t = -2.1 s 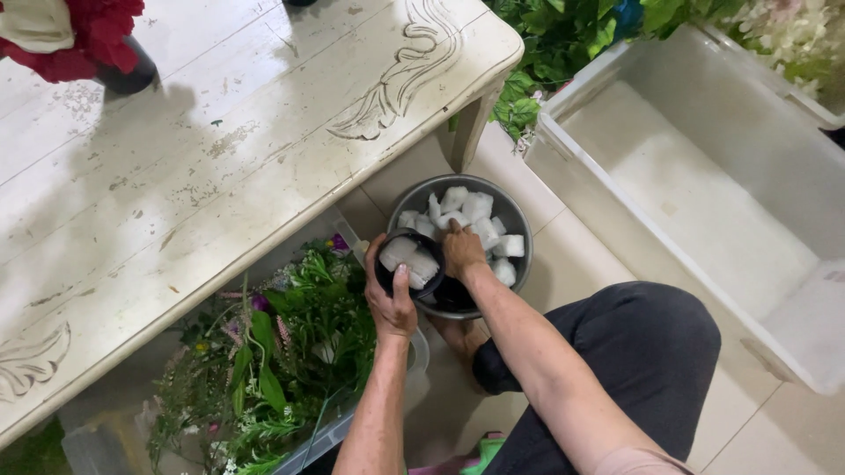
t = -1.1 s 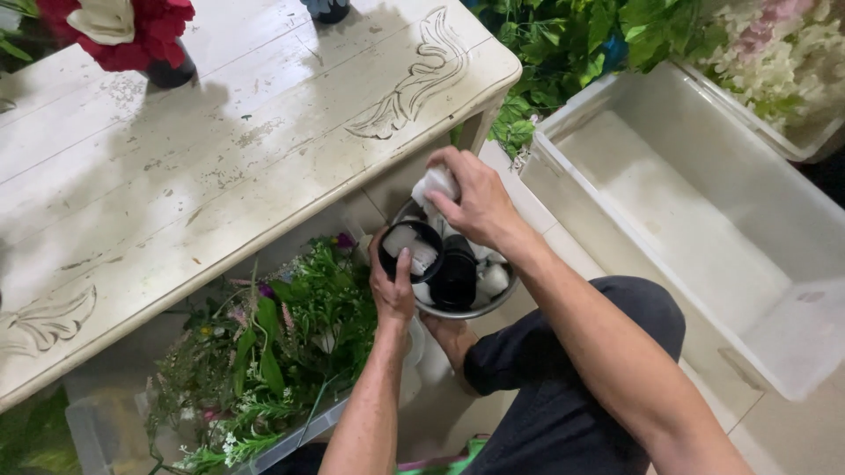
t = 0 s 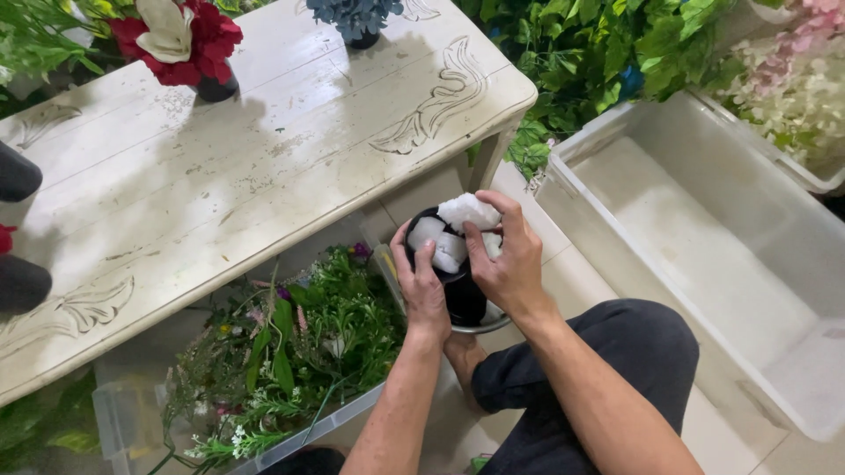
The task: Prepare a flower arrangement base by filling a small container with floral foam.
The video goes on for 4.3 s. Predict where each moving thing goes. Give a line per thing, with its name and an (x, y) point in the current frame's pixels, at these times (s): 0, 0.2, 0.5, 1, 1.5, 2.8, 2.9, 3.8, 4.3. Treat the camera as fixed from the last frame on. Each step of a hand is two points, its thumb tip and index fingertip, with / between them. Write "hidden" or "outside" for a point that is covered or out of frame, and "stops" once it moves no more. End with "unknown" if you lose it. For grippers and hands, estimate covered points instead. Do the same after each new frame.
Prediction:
white foam piece: (469, 211) (468, 217) (464, 218) (449, 219) (445, 220) (436, 215) (437, 215) (442, 218) (453, 222)
left hand: (431, 235)/(416, 220) (433, 232)/(414, 220) (426, 241)/(411, 221) (428, 247)/(410, 224) (422, 246)/(405, 225) (413, 236)/(397, 209) (413, 235)/(400, 208) (381, 222)/(407, 202) (414, 237)/(421, 219)
right hand: (467, 223)/(481, 194) (466, 224)/(478, 196) (462, 228)/(472, 200) (457, 226)/(454, 218) (451, 226)/(451, 229) (448, 233)/(445, 228) (449, 233)/(448, 223) (457, 236)/(443, 202) (465, 221)/(444, 200)

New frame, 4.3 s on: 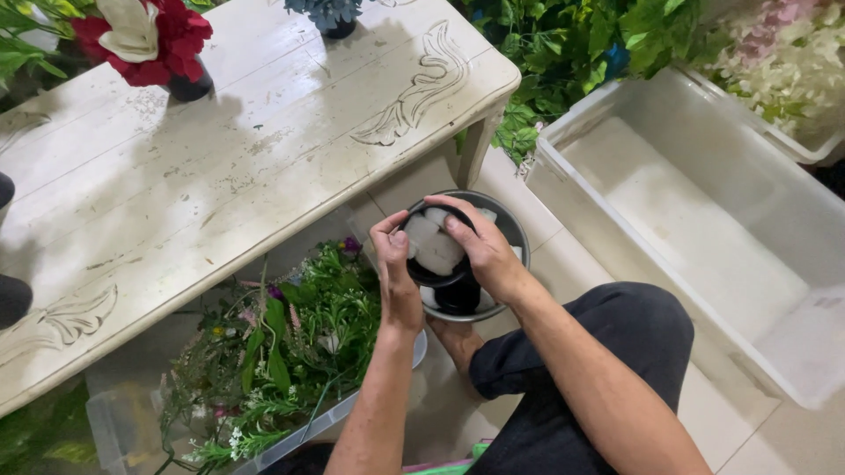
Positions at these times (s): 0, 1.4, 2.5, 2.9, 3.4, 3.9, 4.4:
left hand: (399, 234)/(406, 215) (416, 226)/(401, 211) (422, 232)/(411, 209) (423, 233)/(412, 205) (426, 237)/(419, 209) (423, 230)/(416, 206) (419, 219)/(419, 209)
right hand: (450, 215)/(428, 194) (441, 229)/(429, 196) (440, 227)/(430, 198) (433, 250)/(435, 195) (441, 234)/(443, 205) (433, 239)/(437, 204) (447, 219)/(443, 210)

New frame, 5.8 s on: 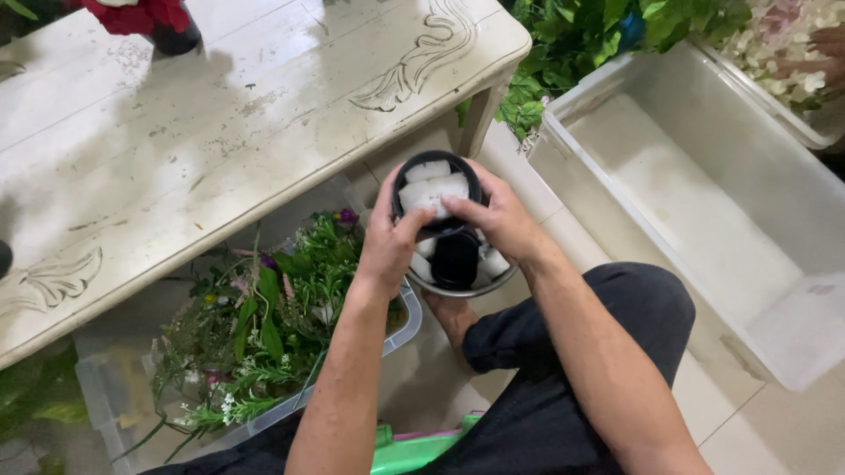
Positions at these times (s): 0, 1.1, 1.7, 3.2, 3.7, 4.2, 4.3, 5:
small black plastic pot: (436, 193) (411, 231) (402, 225) (316, 210) (327, 226) (335, 228) (336, 227) (345, 228)
white foam piece: (428, 172) (397, 214) (388, 210) hidden hidden hidden hidden hidden
flat white foam piece: hidden (445, 191) (433, 191) (388, 155) (351, 195) (341, 205) (343, 203) (356, 203)
left hand: (428, 204)/(409, 161) (386, 238)/(386, 215) (376, 233)/(375, 207) (298, 203)/(284, 180) (317, 220)/(297, 203) (319, 229)/(302, 203) (320, 232)/(299, 204) (326, 239)/(304, 207)
right hand: (439, 202)/(439, 159) (426, 223)/(424, 204) (436, 181)/(442, 173) (388, 171)/(401, 116) (351, 205)/(352, 176) (353, 211)/(338, 199) (358, 211)/(342, 197) (365, 208)/(352, 197)

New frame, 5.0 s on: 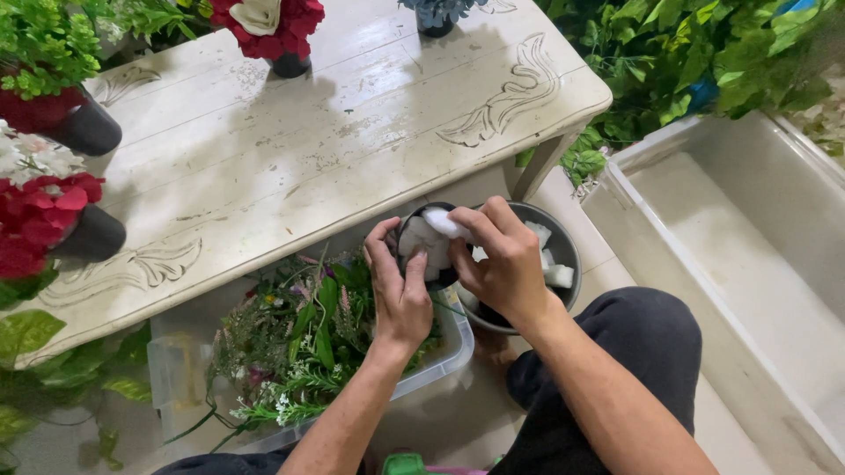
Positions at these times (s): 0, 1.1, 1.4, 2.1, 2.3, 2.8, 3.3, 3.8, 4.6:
small black plastic pot: (432, 244) (435, 265) (434, 268) (436, 272) (436, 273) (431, 276) (427, 255) (429, 242) (434, 257)
flat white foam piece: (446, 223) (433, 235) (431, 239) (436, 243) (436, 245) (431, 247) (422, 228) (427, 221) (429, 233)
left hand: (415, 252)/(396, 220) (435, 239)/(417, 211) (430, 235)/(425, 216) (429, 241)/(430, 223) (429, 242)/(429, 224) (426, 244)/(426, 230) (398, 241)/(401, 228) (403, 239)/(401, 208) (412, 236)/(415, 231)
right hand: (455, 229)/(448, 217) (456, 235)/(419, 215) (454, 242)/(414, 217) (444, 237)/(417, 223) (442, 239)/(418, 227) (440, 249)/(413, 230) (444, 236)/(439, 197) (453, 228)/(433, 196) (440, 234)/(429, 215)

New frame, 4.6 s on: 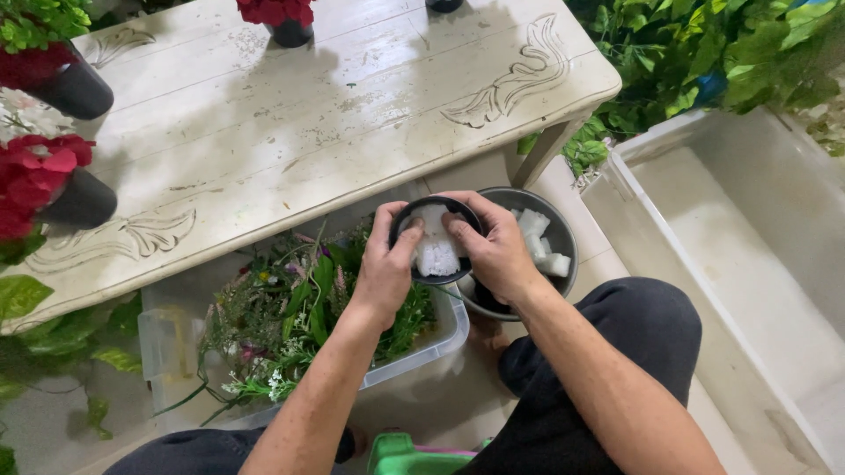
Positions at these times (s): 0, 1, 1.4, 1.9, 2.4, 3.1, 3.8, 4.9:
left hand: (414, 218)/(417, 213) (424, 251)/(427, 202) (429, 248)/(420, 202) (414, 214)/(410, 199) (425, 229)/(417, 198) (423, 224)/(414, 196) (419, 221)/(414, 195) (422, 235)/(431, 202)
right hand: (443, 217)/(432, 197) (461, 218)/(440, 210) (455, 217)/(433, 199) (445, 226)/(431, 185) (447, 237)/(422, 197) (445, 227)/(419, 194) (443, 221)/(419, 194) (460, 240)/(421, 203)

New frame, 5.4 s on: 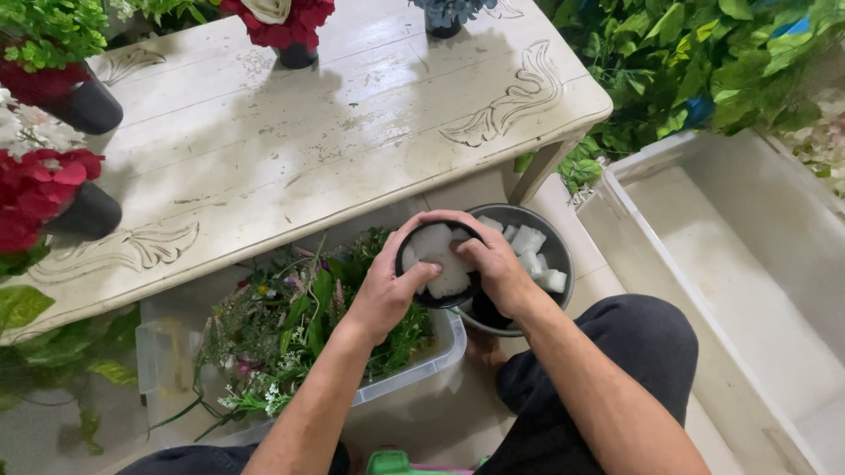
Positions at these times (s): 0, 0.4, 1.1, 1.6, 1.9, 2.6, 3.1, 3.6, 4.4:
flat white foam piece: (432, 237) (434, 239) (446, 226) (446, 224) (445, 226) (430, 229) (432, 232) (432, 229) (439, 226)
left hand: (436, 264)/(426, 216) (432, 283)/(427, 213) (420, 259)/(423, 204) (413, 267)/(417, 213) (417, 272)/(424, 210) (412, 226)/(415, 204) (417, 230)/(420, 210) (427, 230)/(421, 209) (424, 242)/(423, 217)
right hand: (457, 247)/(422, 210) (458, 249)/(426, 214) (468, 242)/(438, 201) (468, 240)/(438, 200) (467, 241)/(437, 201) (450, 248)/(423, 205) (434, 233)/(420, 206) (445, 236)/(420, 207) (453, 221)/(433, 205)

